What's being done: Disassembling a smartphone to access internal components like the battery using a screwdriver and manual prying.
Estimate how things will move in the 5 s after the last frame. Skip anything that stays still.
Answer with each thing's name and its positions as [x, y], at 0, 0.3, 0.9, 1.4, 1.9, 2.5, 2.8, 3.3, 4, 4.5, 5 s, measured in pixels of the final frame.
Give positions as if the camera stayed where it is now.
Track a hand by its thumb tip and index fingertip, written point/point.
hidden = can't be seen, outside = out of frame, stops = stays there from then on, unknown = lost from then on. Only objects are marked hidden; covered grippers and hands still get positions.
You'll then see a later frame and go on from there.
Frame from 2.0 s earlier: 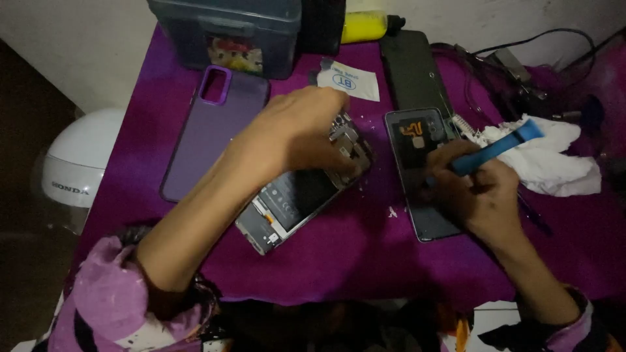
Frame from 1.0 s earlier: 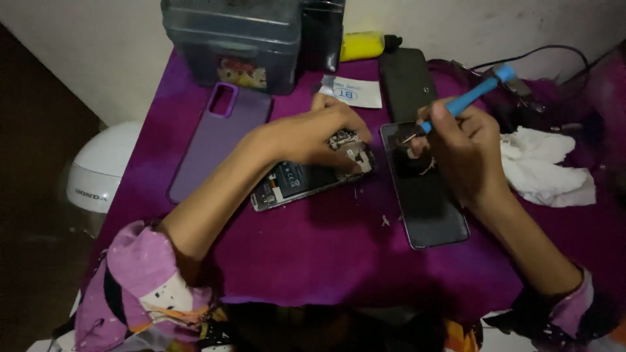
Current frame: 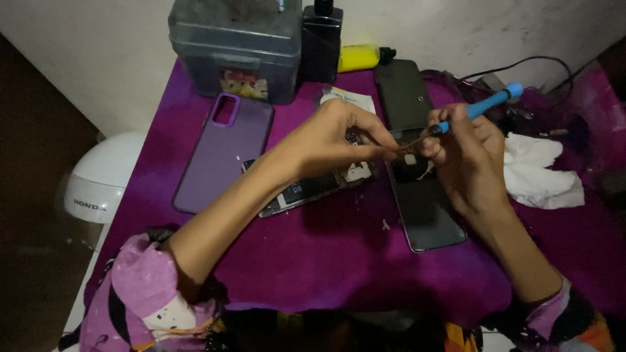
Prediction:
blue precision screwdriver: [464, 115] [517, 135] [521, 175] [519, 185] [515, 190] [510, 199] [515, 193] [522, 194] [524, 183] [529, 171] [524, 152]
left hand: [391, 156]/[400, 148] [397, 144]/[404, 138] [390, 157]/[397, 144] [387, 159]/[395, 146] [388, 161]/[395, 149] [389, 163]/[398, 149] [396, 164]/[406, 147] [396, 164]/[411, 140] [389, 174]/[412, 132] [389, 175]/[416, 122] [356, 157]/[349, 102]
right hand: [458, 104]/[442, 118] [486, 122]/[484, 127] [467, 170]/[489, 157] [471, 179]/[489, 166] [464, 185]/[488, 171] [457, 190]/[480, 180] [467, 181]/[477, 176] [478, 180]/[492, 176] [471, 174]/[472, 172] [488, 162]/[486, 163] [470, 143]/[482, 139]

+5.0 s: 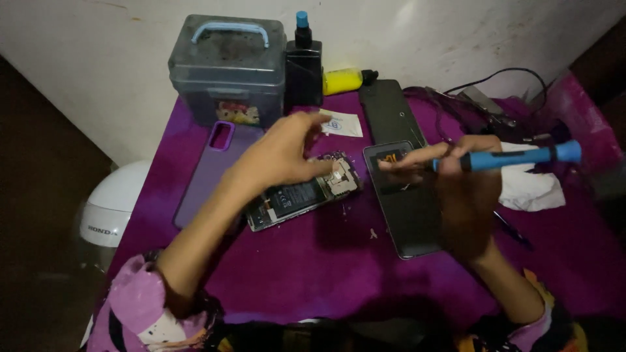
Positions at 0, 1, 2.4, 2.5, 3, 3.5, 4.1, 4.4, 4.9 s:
opened smartphone with exposed battery: [299, 194] [298, 193] [305, 190] [305, 190] [305, 190] [302, 191] [286, 184] [288, 186] [292, 188]
blue precision screwdriver: [484, 160] [457, 164] [460, 197] [459, 196] [450, 202] [443, 182] [388, 132] [388, 144] [384, 140]
left hand: [338, 174]/[331, 124] [344, 185]/[338, 153] [354, 182]/[349, 149] [353, 182]/[350, 148] [354, 181]/[350, 148] [352, 174]/[339, 150] [331, 174]/[326, 146] [330, 179]/[323, 149] [335, 180]/[326, 144]
right hand: [436, 155]/[447, 151] [426, 163]/[429, 157] [416, 191]/[430, 185] [415, 190]/[428, 182] [405, 193]/[417, 189] [387, 181]/[394, 179] [369, 150]/[368, 136] [360, 163]/[372, 146] [359, 162]/[362, 150]

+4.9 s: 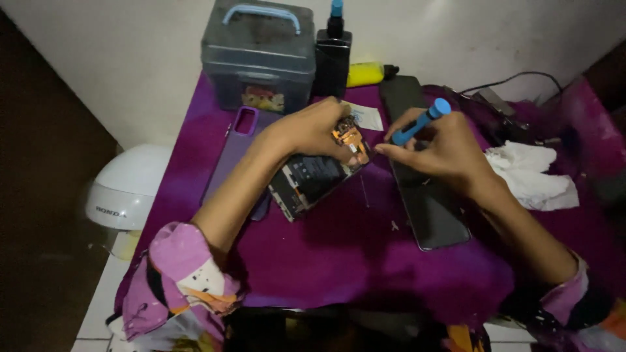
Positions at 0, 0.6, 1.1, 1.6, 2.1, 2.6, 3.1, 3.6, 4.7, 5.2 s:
opened smartphone with exposed battery: [319, 172] [322, 166] [295, 158] stops
blue precision screwdriver: [411, 130] [411, 129] [412, 121] [398, 116] [416, 122] [409, 121] stops
left hand: [357, 168]/[347, 133] [357, 165]/[360, 143] [403, 163]/[407, 114] [404, 124]/[401, 112] [405, 153]/[409, 120] [398, 143]/[407, 132] [398, 152]/[395, 141] [393, 158]/[396, 137] [395, 159]/[395, 132] [390, 154]/[392, 136]
right hand: [384, 151]/[388, 138] [385, 145]/[414, 155] [372, 136]/[404, 149] [426, 125]/[436, 61] [415, 115]/[433, 87] [409, 122]/[412, 99] [403, 135]/[399, 109] [407, 133]/[410, 109] [392, 127]/[415, 114] [399, 129]/[405, 107]

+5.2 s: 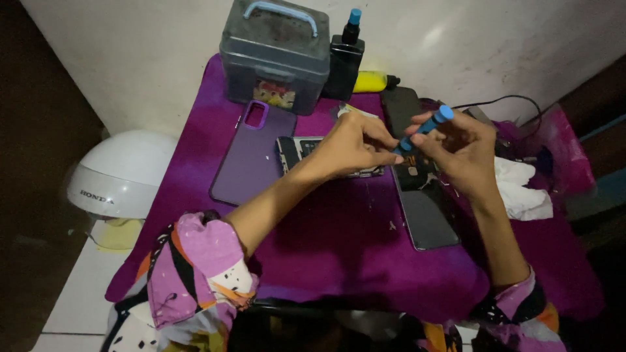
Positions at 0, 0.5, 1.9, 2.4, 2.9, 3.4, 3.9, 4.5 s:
opened smartphone with exposed battery: [317, 154] [317, 154] [317, 154] [317, 154] [332, 163] [336, 168] [356, 151] [382, 143]
blue precision screwdriver: [418, 134] [419, 137] [418, 134] [420, 135] [419, 135] [425, 141] [482, 135] [510, 154]
left hand: [398, 159]/[400, 143] [400, 162]/[403, 148] [402, 160]/[402, 137] [398, 158]/[403, 142] [381, 166]/[378, 118] [374, 177]/[353, 138] [391, 139]/[397, 120] [410, 126]/[407, 102]
right hand: [409, 137]/[416, 118] [402, 132]/[416, 128] [403, 131]/[417, 125] [406, 137]/[410, 125] [403, 132]/[409, 125] [414, 159]/[418, 135] [459, 137]/[475, 127] [474, 140]/[523, 142]

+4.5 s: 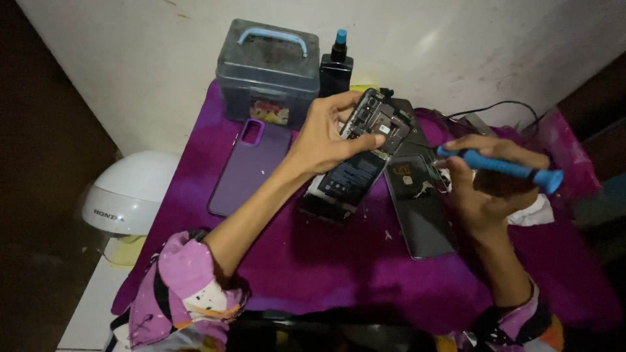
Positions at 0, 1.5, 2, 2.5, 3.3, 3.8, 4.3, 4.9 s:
blue precision screwdriver: [484, 162] [495, 173] [503, 165] [488, 184] [495, 193] [496, 199] [497, 203] [569, 157]
left hand: [386, 138]/[383, 115] [388, 143]/[389, 107] [385, 135]/[385, 103] [385, 135]/[385, 108] [388, 143]/[388, 120] [390, 147]/[390, 120] [392, 150]/[394, 122] [395, 155]/[395, 136]
right hand: [451, 150]/[495, 150] [466, 156]/[486, 156] [470, 164]/[491, 147] [449, 168]/[473, 166] [480, 192]/[483, 173] [445, 176]/[484, 175] [453, 169]/[511, 191] [558, 149]/[586, 142]

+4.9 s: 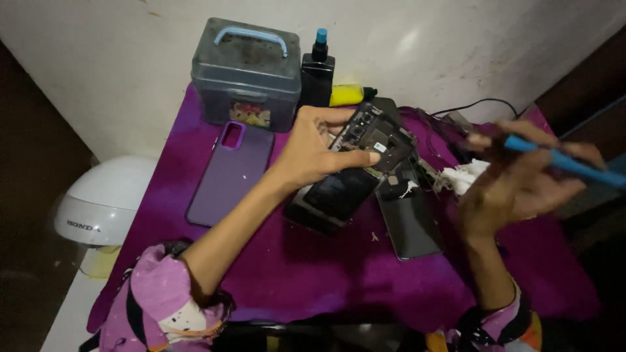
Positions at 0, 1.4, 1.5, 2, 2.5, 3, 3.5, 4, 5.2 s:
opened smartphone with exposed battery: [351, 169] [340, 170] [341, 169] [341, 169] [345, 170] [345, 170] [351, 168] [355, 169] [329, 205]
blue precision screwdriver: [553, 158] [473, 166] [472, 165] [470, 171] [458, 189] [468, 190] [467, 198] [481, 197] [423, 202]
left hand: [380, 159]/[379, 140] [378, 156]/[365, 106] [378, 154]/[366, 104] [379, 156]/[365, 111] [380, 157]/[364, 120] [379, 159]/[369, 122] [386, 157]/[376, 122] [388, 160]/[377, 124] [370, 205]/[368, 174]
right hand: [542, 150]/[569, 142] [423, 155]/[445, 150] [424, 154]/[445, 150] [416, 159]/[439, 153] [409, 163]/[432, 162] [416, 159]/[425, 172] [415, 156]/[428, 179] [423, 150]/[441, 209] [409, 237]/[404, 230]

